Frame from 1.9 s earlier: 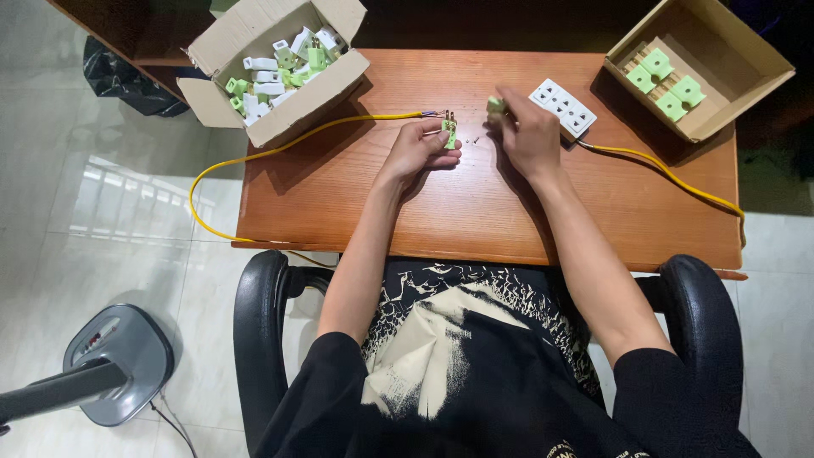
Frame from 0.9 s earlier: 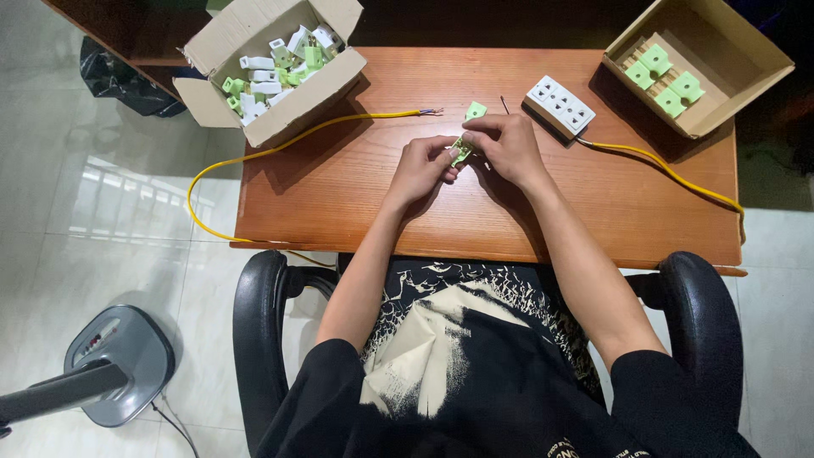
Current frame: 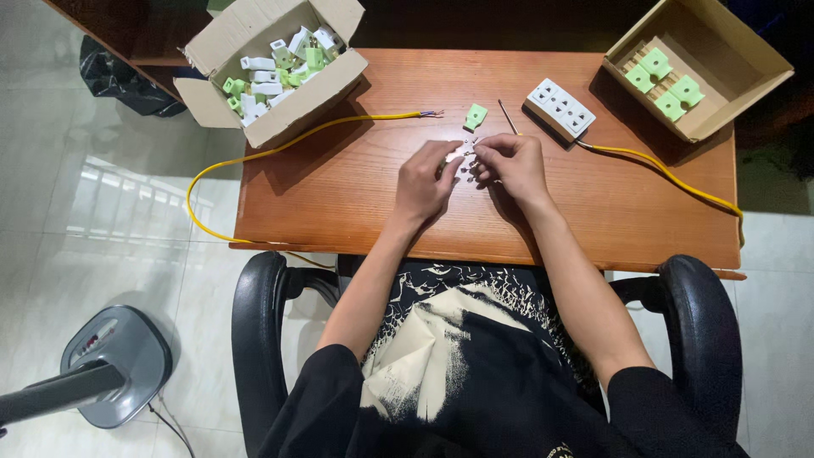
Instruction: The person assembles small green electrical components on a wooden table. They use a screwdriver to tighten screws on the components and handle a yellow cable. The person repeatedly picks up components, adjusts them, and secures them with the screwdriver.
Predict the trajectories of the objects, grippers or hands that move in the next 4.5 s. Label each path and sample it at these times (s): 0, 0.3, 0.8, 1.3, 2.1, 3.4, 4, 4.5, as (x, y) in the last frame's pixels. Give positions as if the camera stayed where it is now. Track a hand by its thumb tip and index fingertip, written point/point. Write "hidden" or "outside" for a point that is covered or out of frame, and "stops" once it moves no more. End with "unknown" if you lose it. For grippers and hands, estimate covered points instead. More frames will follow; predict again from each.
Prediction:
yellow-handled screwdriver: (514, 129) (514, 129) (514, 129) (522, 138) (493, 164) (501, 162) stops
small metal plug pin: hidden (469, 154) (465, 152) (453, 150) (457, 149) (463, 155) stops
left hand: (466, 159)/(464, 144) (472, 160)/(473, 149) (461, 154)/(467, 143) (450, 149)/(465, 133) (462, 156)/(458, 146) (466, 161)/(463, 154) stops
right hand: (474, 150)/(474, 146) (473, 149)/(473, 145) (477, 155)/(479, 150) (528, 145)/(534, 138) (519, 154)/(511, 159) (535, 145)/(515, 146) (525, 153)/(537, 125) (534, 153)/(527, 133)

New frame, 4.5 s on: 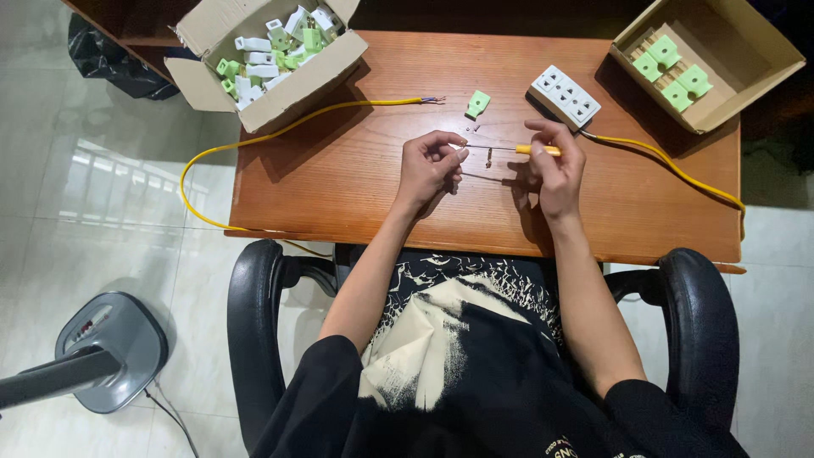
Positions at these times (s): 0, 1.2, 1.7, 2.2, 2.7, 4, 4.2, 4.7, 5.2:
yellow-handled screwdriver: (516, 149) (517, 152) (517, 158) (520, 147) (521, 145) (539, 144) (542, 145) (553, 144) (551, 146)
left hand: (470, 153)/(467, 143) (470, 154)/(467, 144) (471, 155)/(467, 145) (471, 157)/(467, 146) (472, 157)/(468, 146) (465, 146)/(464, 129) (467, 143)/(461, 132) (503, 167)/(492, 152) (484, 153)/(487, 149)
right hand: (537, 143)/(530, 122) (545, 126)/(529, 114) (535, 128)/(529, 114) (545, 127)/(532, 117) (540, 133)/(532, 117) (554, 132)/(556, 141) (560, 133)/(561, 141) (576, 134)/(572, 140) (572, 137)/(569, 143)

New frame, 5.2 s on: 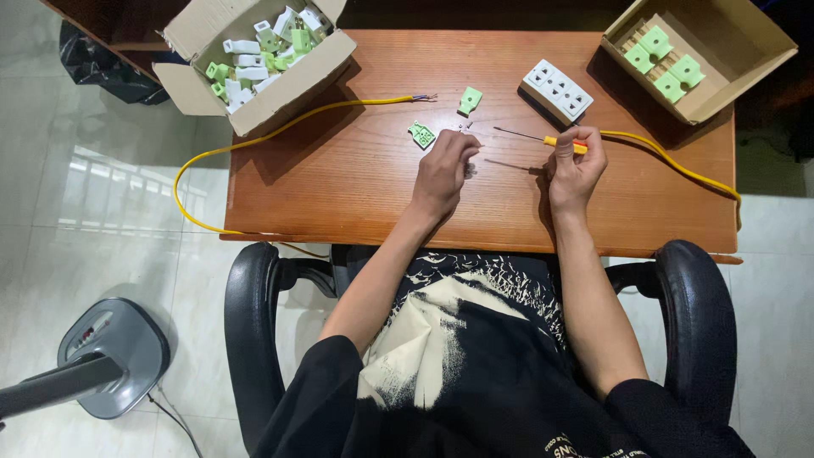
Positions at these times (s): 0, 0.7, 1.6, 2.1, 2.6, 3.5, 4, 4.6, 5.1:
yellow-handled screwdriver: (543, 140) (526, 153) (526, 154) (526, 154) (523, 156) stops
small metal plug pin: (478, 146) (470, 151) (470, 151) (469, 148) (470, 147) (468, 158) stops
left hand: (477, 148)/(479, 145) (476, 152)/(472, 146) (484, 161)/(475, 148) (485, 162)/(475, 151) (477, 153)/(474, 146) (476, 152)/(474, 156) stops
right hand: (564, 130)/(562, 136) (547, 143)/(542, 144) (547, 150)/(540, 146) (545, 146)/(540, 145) (537, 142)/(534, 148) (528, 154)/(533, 153) (548, 141)/(527, 143) (534, 153)/(538, 117) (545, 143)/(529, 138)

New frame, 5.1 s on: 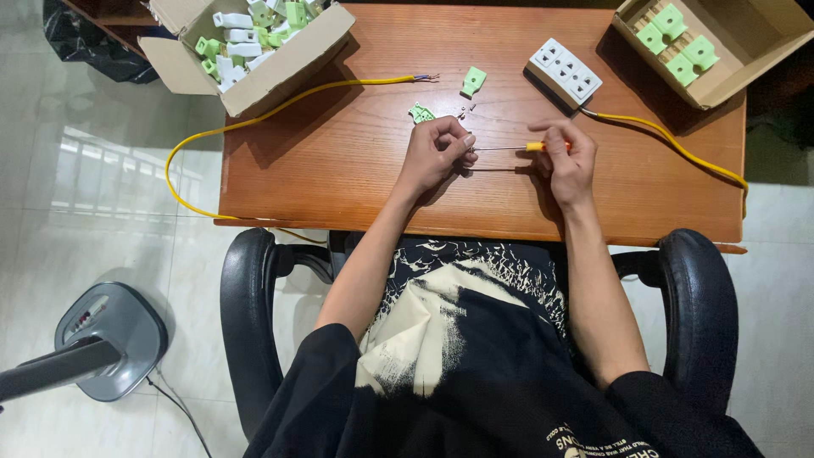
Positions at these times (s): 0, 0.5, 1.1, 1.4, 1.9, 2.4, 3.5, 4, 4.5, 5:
yellow-handled screwdriver: (527, 148) (527, 147) (528, 145) (528, 146) (527, 143) (535, 141) (515, 113) stops
left hand: (476, 141)/(474, 145) (475, 141)/(473, 145) (478, 143)/(474, 147) (477, 144)/(475, 147) (478, 143)/(475, 147) (475, 141)/(472, 144) (473, 140)/(477, 135) (477, 154)/(477, 158) (430, 110)/(428, 103) (418, 85)/(417, 80)
right hand: (551, 128)/(534, 123) (552, 128)/(551, 107) (554, 133)/(537, 118) (542, 137)/(536, 122) (535, 145)/(542, 108) (555, 131)/(546, 114) (485, 130)/(461, 131) (488, 147)/(476, 151) (486, 147)/(492, 145) (486, 150)/(487, 146)

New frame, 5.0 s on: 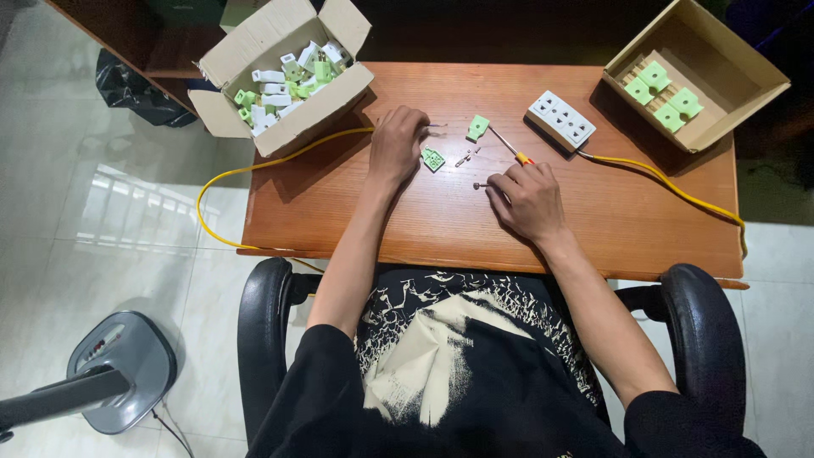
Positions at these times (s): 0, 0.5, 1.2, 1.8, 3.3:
yellow cable: (253, 168) (262, 176) stops
left hand: (428, 128)/(428, 124) (466, 183)/(466, 181) (476, 177)/(472, 170) (472, 178)/(469, 166) (472, 202)/(475, 194)

